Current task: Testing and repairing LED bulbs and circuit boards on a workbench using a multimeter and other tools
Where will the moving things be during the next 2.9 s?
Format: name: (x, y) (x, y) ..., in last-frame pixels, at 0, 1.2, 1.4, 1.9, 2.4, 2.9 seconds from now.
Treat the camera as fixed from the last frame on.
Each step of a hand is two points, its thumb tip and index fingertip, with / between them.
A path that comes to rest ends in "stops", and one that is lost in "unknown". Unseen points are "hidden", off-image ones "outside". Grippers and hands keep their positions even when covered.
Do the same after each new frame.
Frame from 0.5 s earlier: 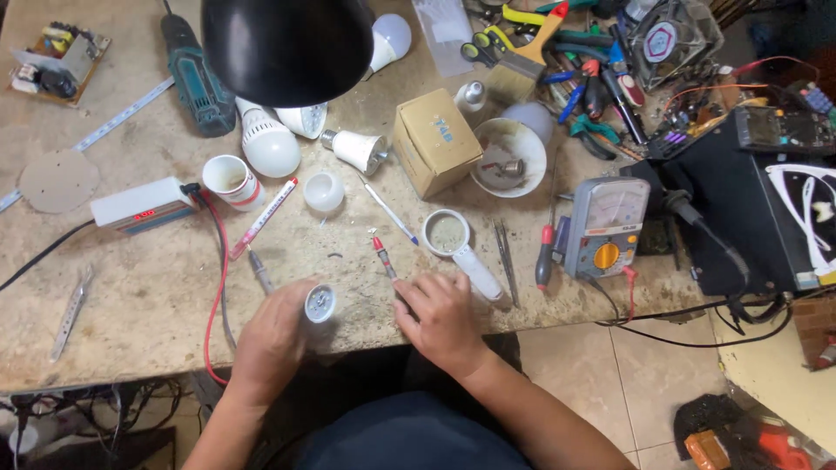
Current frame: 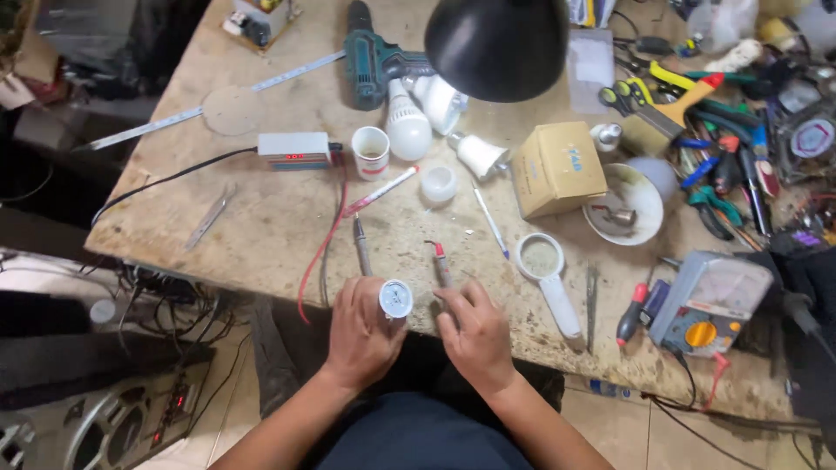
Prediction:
small LED bulb body with exposed board: (395, 299) (239, 271) (234, 275) (409, 286) (429, 285) hidden
red-tipped test probe: (443, 274) (315, 234) (309, 236) (309, 236) (309, 236) hidden
black-tipped test probe: (363, 255) (249, 227) (245, 230) (245, 230) (245, 230) hidden
left hand: (403, 307)/(387, 288) (241, 265)/(234, 261) (252, 257)/(231, 258) (435, 287)/(412, 284) (461, 299)/(433, 279) (428, 297)/(411, 270)
right hand: (443, 310)/(436, 292) (305, 281)/(316, 266) (413, 304)/(417, 286) (552, 303)/(555, 287) (555, 301)/(558, 289) (703, 203)/(712, 178)

